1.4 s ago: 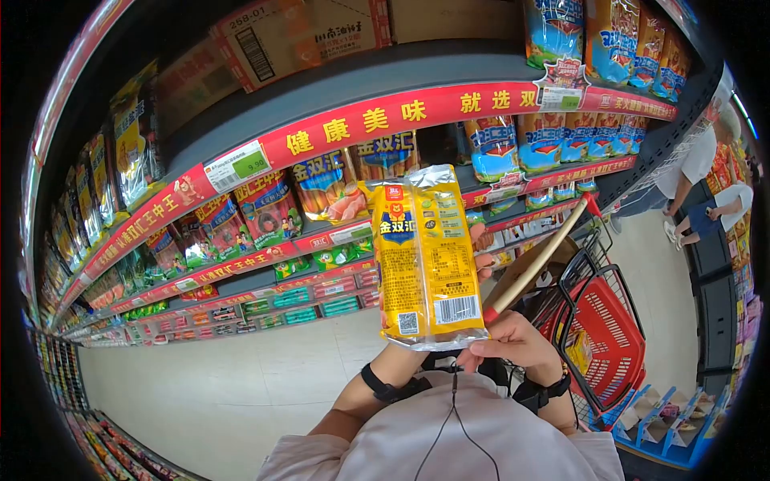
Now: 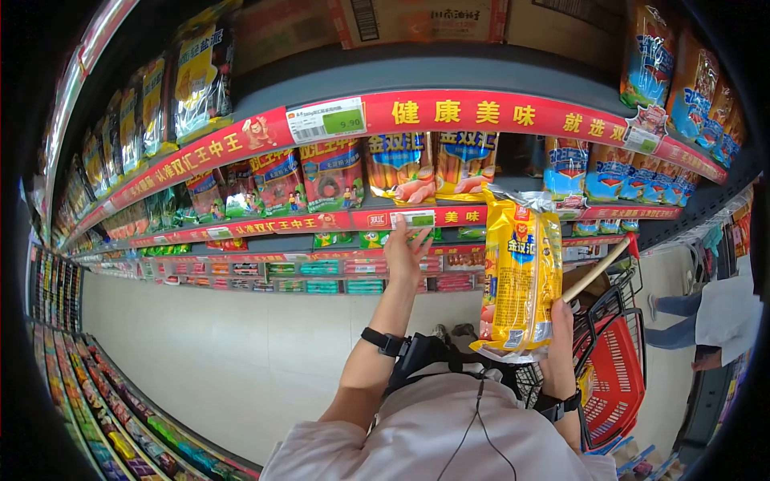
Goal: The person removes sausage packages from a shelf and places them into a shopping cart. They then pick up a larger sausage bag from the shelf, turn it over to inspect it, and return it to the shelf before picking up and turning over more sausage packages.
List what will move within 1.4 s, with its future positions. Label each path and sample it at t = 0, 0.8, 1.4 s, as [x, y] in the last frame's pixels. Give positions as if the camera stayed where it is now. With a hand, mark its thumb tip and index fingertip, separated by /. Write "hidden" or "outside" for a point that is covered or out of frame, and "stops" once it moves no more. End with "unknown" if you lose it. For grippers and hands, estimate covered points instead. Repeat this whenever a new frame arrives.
yellow sausage package: [520, 274] [494, 286] [589, 239]
left hand: [398, 216]/[411, 224] [486, 267]/[521, 268] [540, 181]/[536, 162]
right hand: [554, 301]/[534, 297] [531, 299]/[500, 304] [585, 264]/[587, 251]

